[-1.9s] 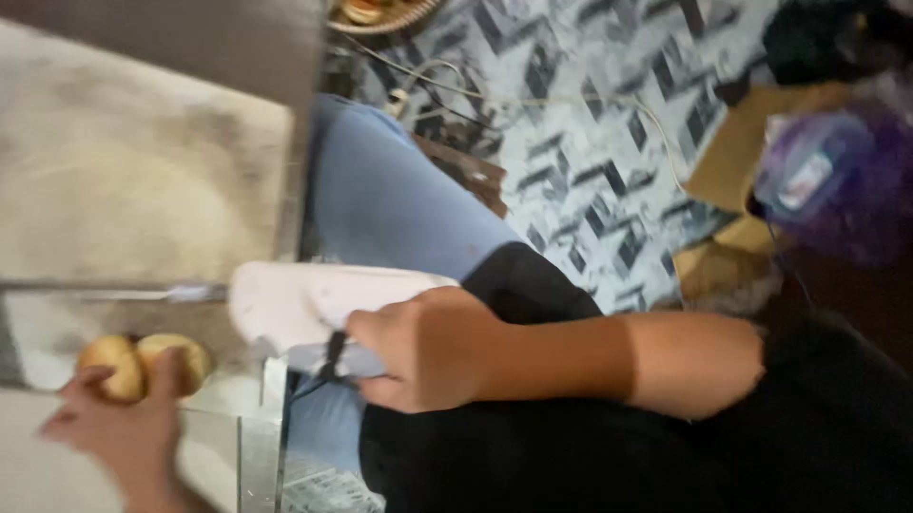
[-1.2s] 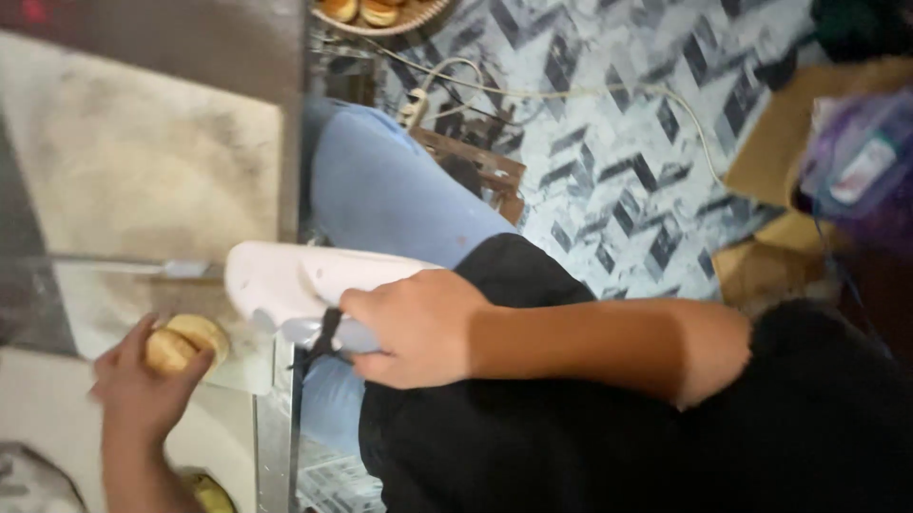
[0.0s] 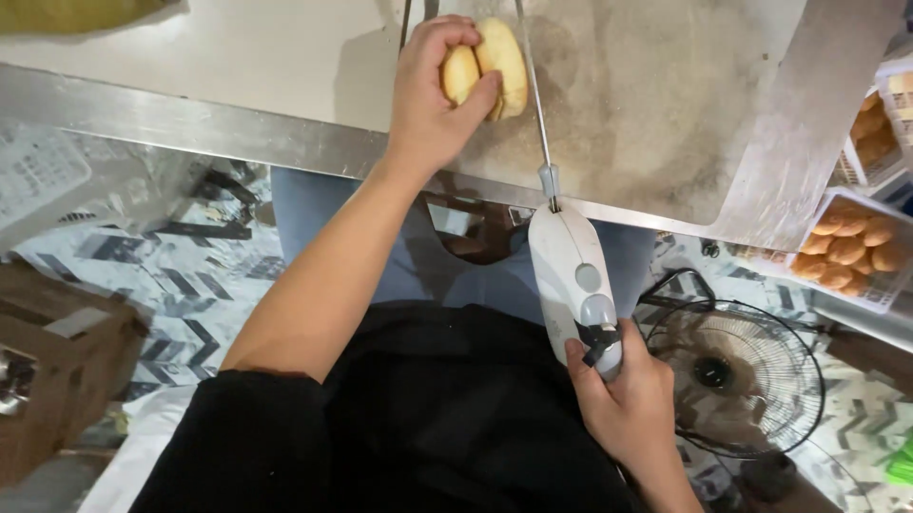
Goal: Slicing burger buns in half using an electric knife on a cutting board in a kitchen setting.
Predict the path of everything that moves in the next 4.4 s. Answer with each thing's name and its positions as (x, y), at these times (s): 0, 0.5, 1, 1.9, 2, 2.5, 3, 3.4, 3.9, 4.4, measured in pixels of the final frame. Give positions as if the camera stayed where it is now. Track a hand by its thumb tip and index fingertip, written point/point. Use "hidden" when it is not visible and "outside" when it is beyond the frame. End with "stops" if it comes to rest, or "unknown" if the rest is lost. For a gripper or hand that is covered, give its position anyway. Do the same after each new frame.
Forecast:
white electric knife: (568, 256) (561, 267) (564, 263) (550, 255) (549, 254) (558, 246) (577, 251) (561, 248) (554, 247) (553, 245)
golden burger bun: (502, 66) (500, 64) (499, 67) (499, 69) (498, 70) (503, 64) (557, 52) stops
golden burger bun: (459, 74) (466, 76) (466, 79) (465, 83) (464, 85) (457, 80) (494, 62) stops
right hand: (574, 353)/(594, 339) (576, 360)/(594, 337) (574, 354)/(590, 338) (561, 340)/(582, 326) (559, 336)/(579, 325) (568, 321)/(583, 310) (578, 338)/(595, 334) (569, 338)/(588, 327) stops

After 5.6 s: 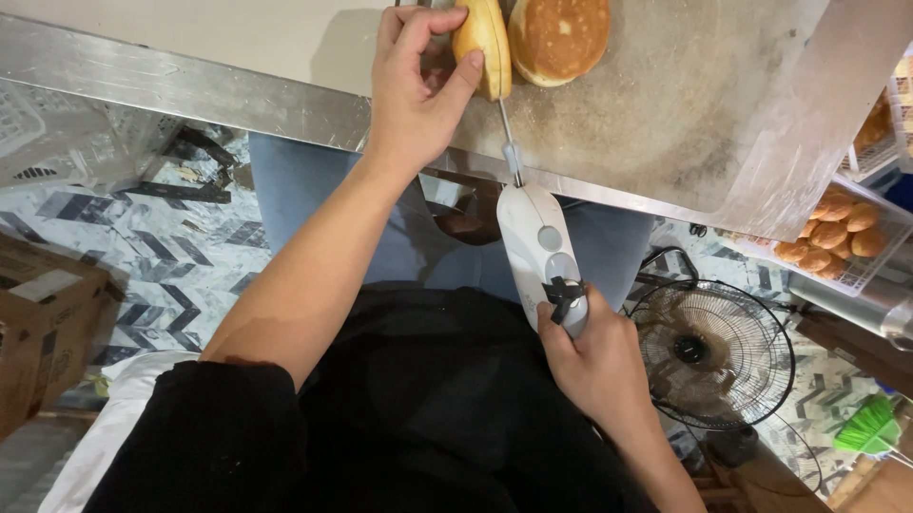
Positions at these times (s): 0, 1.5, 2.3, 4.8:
white electric knife: (534, 231) (611, 271) (687, 304) (612, 328)
golden burger bun: (559, 36) (710, 56) hidden hidden
golden burger bun: (484, 46) (559, 89) hidden hidden
left hand: (479, 60)/(464, 20) (601, 85)/(636, 11) (707, 29)/(684, 22) outside
right hand: (546, 314)/(558, 308) (594, 369)/(612, 340) (639, 392)/(651, 376) (643, 377)/(662, 358)

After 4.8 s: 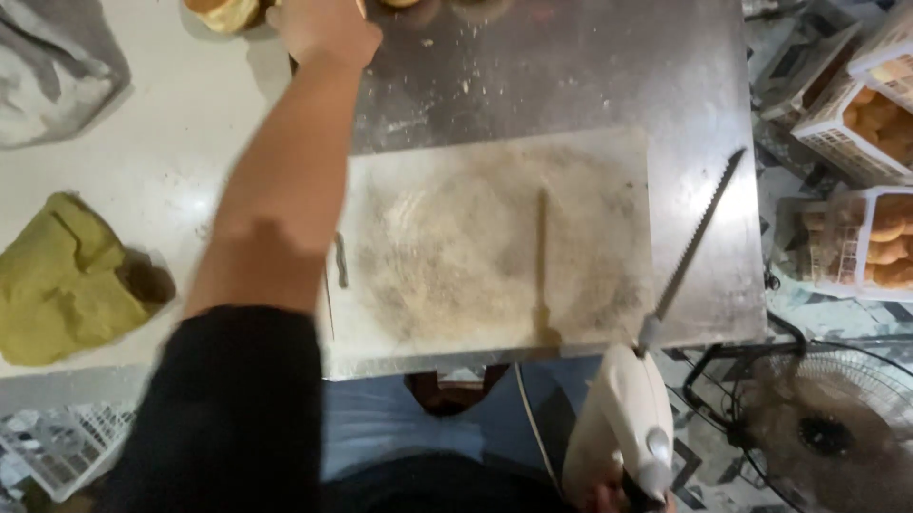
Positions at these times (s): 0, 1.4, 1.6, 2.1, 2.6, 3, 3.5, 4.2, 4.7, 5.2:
white electric knife: (625, 406) (490, 367) (489, 368) (482, 366) (470, 357) (474, 363) (480, 373) (479, 370) (481, 368) (482, 363)
left hand: (364, 24)/(326, 1) (405, 252)/(378, 228) (408, 253)/(379, 228) (409, 257)/(380, 231) (408, 258)/(384, 231) (400, 256)/(383, 216) (384, 259)/(364, 232) (388, 261)/(360, 238) stops
right hand: (675, 453)/(687, 426) (510, 455)/(530, 436) (507, 453)/(523, 434) (501, 448)/(519, 442) (486, 431)/(506, 428) (494, 442)/(504, 433) (504, 458)/(523, 445) (502, 453)/(521, 439) (503, 448)/(522, 441) (500, 440)/(527, 414)

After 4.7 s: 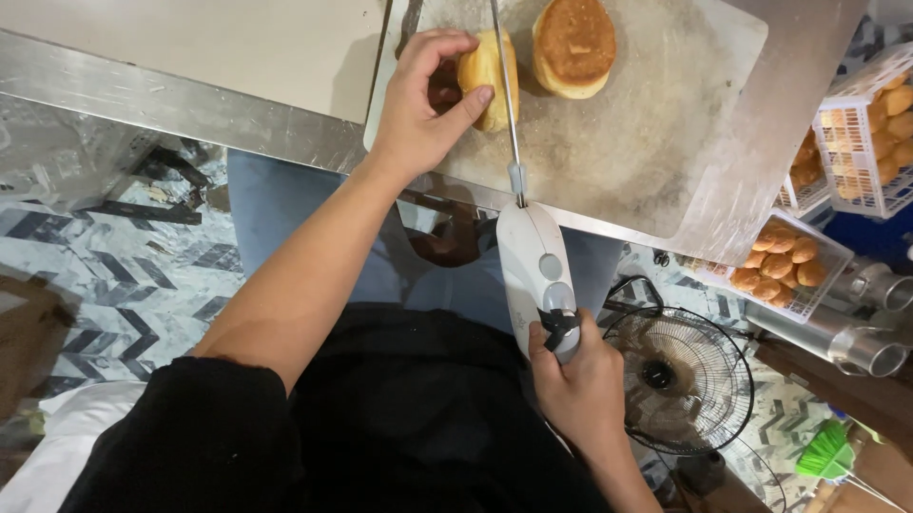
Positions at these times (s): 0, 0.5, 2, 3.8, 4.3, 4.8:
white electric knife: (534, 252) (531, 248) (578, 317) hidden hidden (543, 319)
golden burger bun: (573, 46) (573, 46) (777, 139) hidden hidden hidden
golden burger bun: (489, 80) (493, 79) (599, 132) hidden hidden hidden
left hand: (488, 92)/(475, 47) (491, 96)/(480, 50) (647, 132)/(663, 79) outside unknown
right hand: (537, 334)/(553, 332) (534, 327)/(559, 310) (540, 403)/(549, 382) unknown

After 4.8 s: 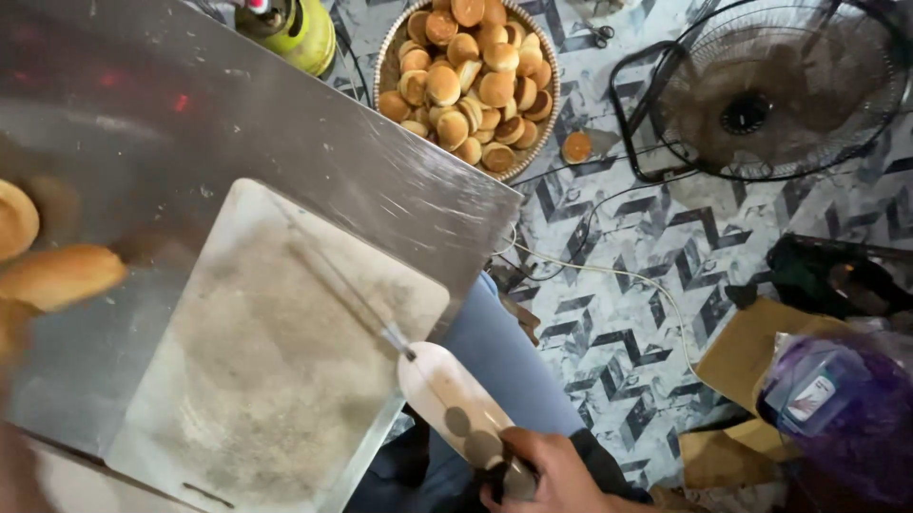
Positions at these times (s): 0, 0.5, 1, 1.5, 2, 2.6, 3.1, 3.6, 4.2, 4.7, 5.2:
white electric knife: (447, 395) (431, 400) (363, 449) (364, 432) (366, 420) (357, 427) (358, 421) (364, 430) (359, 447) stops
golden burger bun: hidden (231, 422) (213, 392) (242, 375) stops
golden burger bun: hidden (196, 464) (200, 427) (228, 415) stops
right hand: (492, 492)/(491, 458) (483, 487)/(476, 453) outside/(429, 468) (432, 489)/(434, 450) (428, 478)/(433, 434) (416, 478)/(433, 454) (409, 464)/(426, 442) (435, 489)/(429, 454) (423, 492)/(418, 471) (425, 494)/(421, 466) (422, 492)/(429, 467)

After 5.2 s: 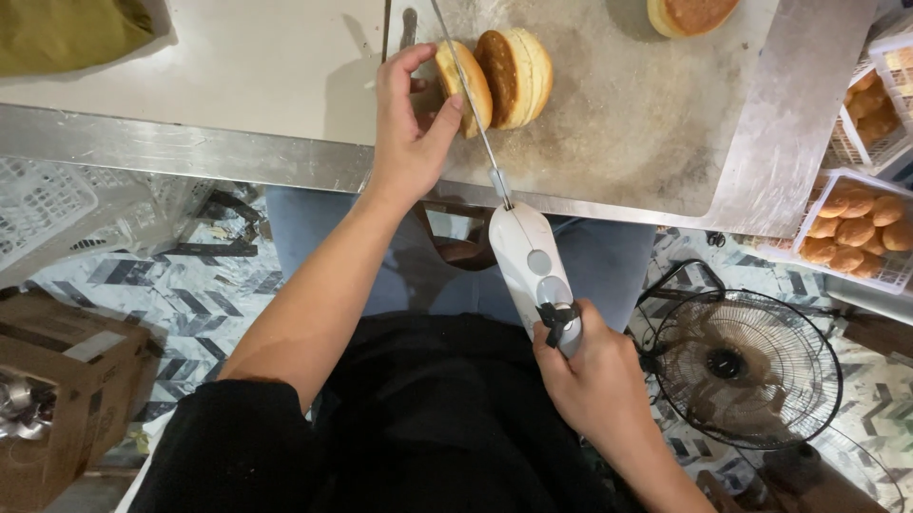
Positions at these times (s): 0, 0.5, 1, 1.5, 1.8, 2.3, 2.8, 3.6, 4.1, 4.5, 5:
white electric knife: (525, 249) (524, 248) (527, 240) (554, 263) (598, 292) (632, 329) (620, 293) (576, 324) (589, 307) (603, 289) (626, 258)
golden burger bun: (515, 78) (515, 78) (515, 78) (515, 78) (554, 70) (820, 136) hidden hidden hidden hidden hidden
golden burger bun: (464, 87) (464, 87) (469, 89) (463, 90) (510, 84) (759, 158) hidden hidden hidden hidden hidden
golden burger bun: (692, 14) (692, 14) (692, 14) (692, 14) (692, 14) (692, 14) outside outside outside outside (547, 38)
left hand: (458, 103)/(431, 50) (457, 104)/(416, 58) (454, 105)/(414, 53) (465, 91)/outside (536, 107)/(565, 21) (843, 124)/(789, 88) outside outside unknown
right hand: (543, 335)/(561, 327) (542, 329)/(557, 324) (544, 308)/(554, 306) (555, 357)/(570, 344) (577, 386)/(587, 372) (604, 417)/(617, 399) (593, 389)/(605, 371) (544, 395)/(556, 374) unknown

